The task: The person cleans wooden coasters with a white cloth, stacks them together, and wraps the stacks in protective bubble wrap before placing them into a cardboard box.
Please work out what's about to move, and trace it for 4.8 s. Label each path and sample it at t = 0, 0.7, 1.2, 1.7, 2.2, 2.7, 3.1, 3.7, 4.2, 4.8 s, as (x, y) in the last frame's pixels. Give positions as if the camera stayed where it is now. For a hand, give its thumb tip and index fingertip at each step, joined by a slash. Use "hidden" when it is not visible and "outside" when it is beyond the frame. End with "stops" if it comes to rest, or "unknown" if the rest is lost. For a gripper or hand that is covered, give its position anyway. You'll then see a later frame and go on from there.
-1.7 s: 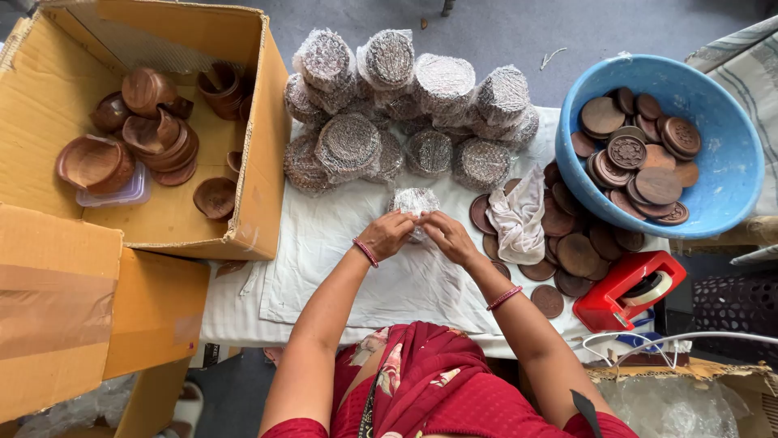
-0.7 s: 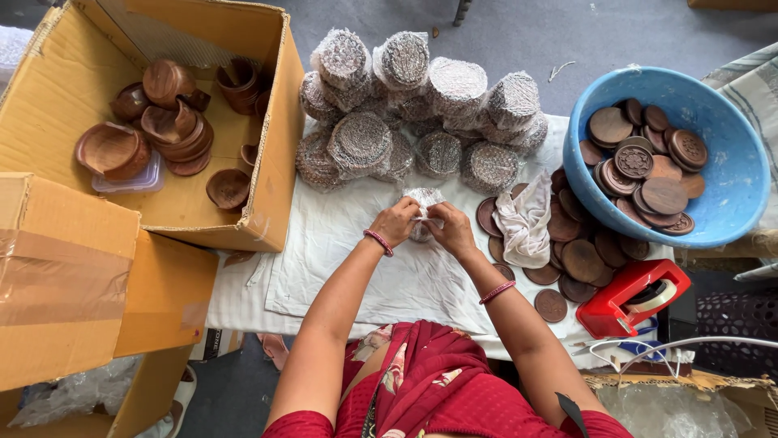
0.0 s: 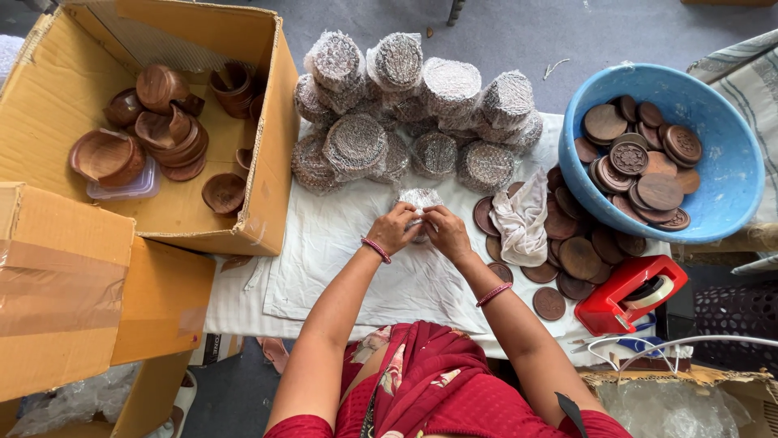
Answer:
right hand: (424, 222)/(422, 217) (424, 223)/(424, 215) (427, 221)/(427, 216) (428, 228)/(425, 220) (426, 236)/(422, 220) (424, 236)/(421, 226) (477, 234)/(486, 224) (649, 308)/(646, 319) (633, 304)/(634, 304) (655, 314)/(650, 316)

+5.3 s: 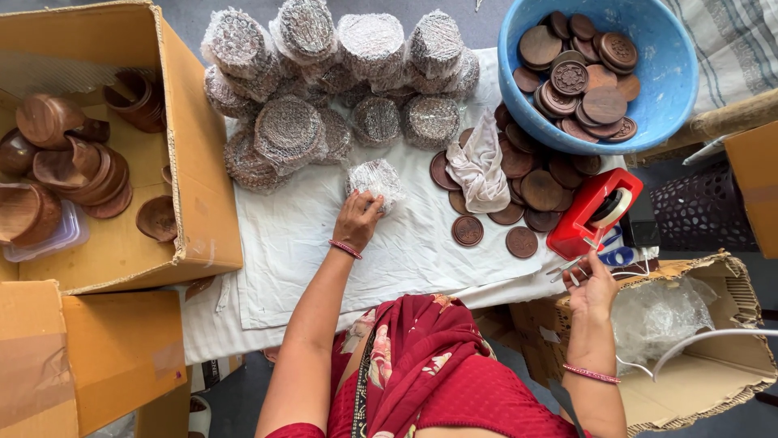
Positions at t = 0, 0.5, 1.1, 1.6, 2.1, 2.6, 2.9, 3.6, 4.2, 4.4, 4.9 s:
strip of clear tape: (588, 253) (568, 255) (553, 254) (382, 206) (374, 211) (372, 209) hidden hidden hidden hidden hidden
left hand: (380, 215)/(382, 198) (379, 214)/(380, 197) (377, 217)/(378, 200) (376, 229)/(374, 210) (365, 223)/(373, 214) (362, 214)/(361, 206) (367, 208)/(370, 187) (373, 203)/(367, 199) (374, 198)/(365, 195) (374, 198)/(365, 193) (369, 210)/(373, 192)
right hand: (594, 250)/(590, 261) (569, 251)/(564, 261) (554, 247)/(548, 253) (389, 197)/(387, 201) (377, 200)/(380, 208) (377, 201)/(380, 208) (375, 203)/(381, 212) (377, 204)/(384, 215) (377, 215)/(382, 222) (377, 217)/(381, 223) (381, 221)/(382, 219)

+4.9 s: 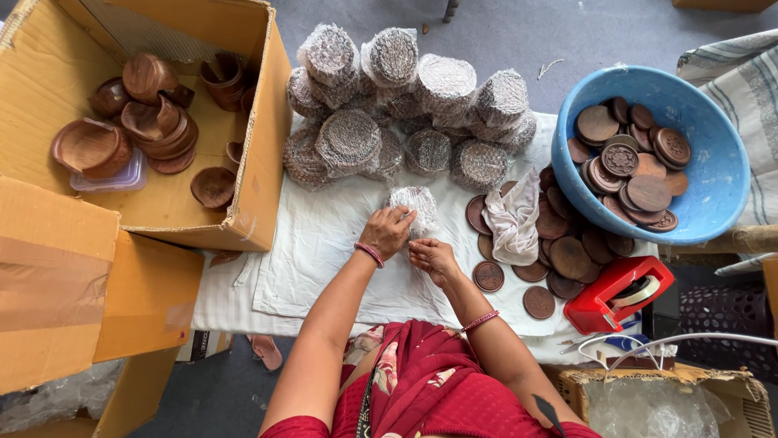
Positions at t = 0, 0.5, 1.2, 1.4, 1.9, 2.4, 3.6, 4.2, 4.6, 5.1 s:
bubble-wrapped coaster set: (413, 211) (414, 211) (414, 210) (413, 211) (415, 210) (416, 210) (425, 221) (431, 221) (415, 217) (429, 139)
left hand: (407, 229)/(415, 213) (414, 227)/(414, 210) (416, 240)/(414, 214) (415, 239)/(414, 213) (412, 245)/(421, 200) (417, 240)/(413, 193) (394, 202)/(409, 205) (405, 202)/(415, 202) (390, 188)/(403, 195) (358, 151)/(335, 168)
right hand: (413, 243)/(415, 242) (411, 241)/(423, 244) (414, 240)/(425, 240) (412, 245)/(425, 246) (413, 249)/(423, 249) (415, 249)/(420, 247) (458, 201)/(440, 196) (464, 192)/(443, 204) (446, 198)/(424, 203) (460, 124)/(444, 130)

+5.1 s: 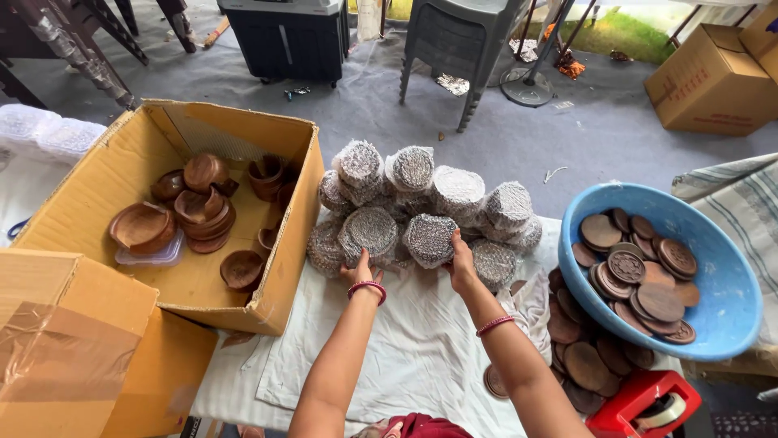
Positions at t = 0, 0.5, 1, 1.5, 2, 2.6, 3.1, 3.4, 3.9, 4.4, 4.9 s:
bubble-wrapped coaster set: (430, 240) (420, 243) (412, 242) stops
white cloth: (530, 316) (530, 316) (530, 316) (530, 316) (530, 316) (530, 316) (515, 307) (431, 308) (407, 303) (420, 304) (383, 296)
wide light-brown wooden coaster holder: (142, 227) (142, 227) (142, 227) (142, 227) (149, 236) (234, 177) (409, 307) (419, 323) (427, 330) (417, 331) (419, 328)
left hand: (365, 248)/(343, 262) (362, 261)/(348, 268) (386, 272)/(383, 262) (232, 202)/(204, 179) (188, 236)/(170, 225) (243, 158)/(229, 165) (379, 282)/(400, 282) (396, 299)/(407, 308) (388, 318)/(401, 318) (376, 307)/(406, 312) (366, 309)/(400, 306)
right hand: (458, 229)/(444, 232) (445, 229)/(451, 239) (412, 277)/(414, 270) (372, 341)/(372, 326) (376, 336)/(374, 321) (381, 345)/(381, 330) (505, 329)/(507, 309) (442, 307)/(440, 287) (393, 326)/(398, 316) (434, 308)/(440, 293) (386, 309)/(393, 301)

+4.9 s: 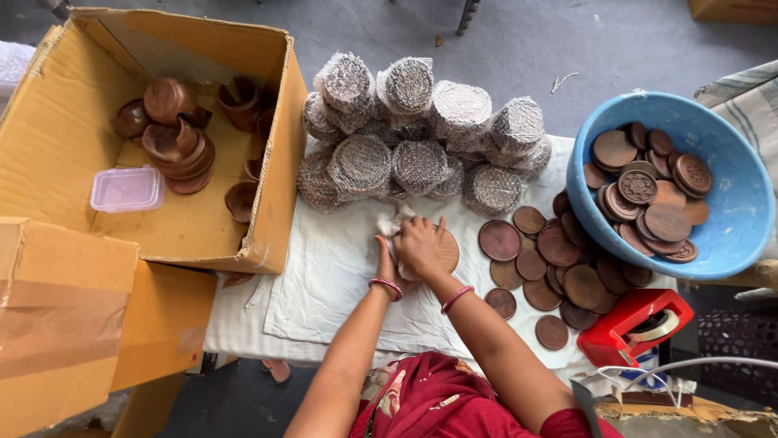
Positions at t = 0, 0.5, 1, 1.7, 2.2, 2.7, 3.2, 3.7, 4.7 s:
white cloth: (394, 221) (419, 228) (388, 237) (450, 252) (422, 250) (428, 253) (410, 232) (420, 254) (444, 230)
wide light-brown wooden coaster holder: (432, 252) (417, 259) (432, 256) (427, 257) (423, 264) (423, 255) (417, 258) (427, 253) (420, 244)
left hand: (376, 235)/(410, 230) (404, 239)/(409, 232) (368, 242)/(398, 231) (404, 239)/(409, 234) (383, 240)/(408, 237) (403, 240)/(409, 238) (377, 238)/(405, 233) (365, 242)/(409, 236) (414, 201)/(423, 208)
right hand: (397, 234)/(404, 226) (426, 250)/(429, 225) (396, 255)/(398, 246) (454, 243)/(459, 249) (401, 259)/(409, 232) (431, 250)/(441, 224) (406, 226)/(415, 206) (409, 290)/(402, 277) (450, 212)/(438, 213)

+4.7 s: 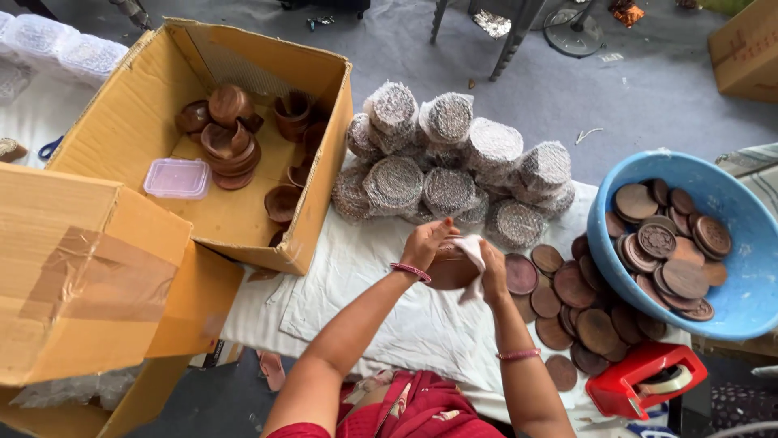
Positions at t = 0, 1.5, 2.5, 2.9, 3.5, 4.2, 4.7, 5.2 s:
white cloth: (472, 259) (468, 254) (470, 252) (469, 251) (467, 247) (469, 250) (467, 277) (479, 262)
wide light-brown wooden coaster holder: (451, 268) (462, 257) (465, 254) (464, 252) (460, 250) (461, 250) (468, 283) (461, 278)
dark wooden coaster holder: (193, 117) (193, 117) (210, 126) (201, 147) (197, 204) stops
glossy brown wooden coaster holder: (230, 105) (230, 105) (230, 105) (230, 105) (265, 121) (260, 139) hidden hidden
left hand: (449, 226)/(455, 234) (331, 137)/(330, 118) (237, 129)/(242, 113) (240, 128)/(234, 133) (257, 132)/(255, 110) (241, 137)/(239, 143) (381, 176)/(369, 157) (467, 263)/(457, 254)
right hand: (481, 242)/(468, 242) (475, 234)/(482, 246) (479, 237)/(484, 254) (477, 238)/(484, 253) (476, 234)/(481, 248) (474, 233)/(481, 244) (465, 260)/(475, 267) (485, 247)/(485, 250)

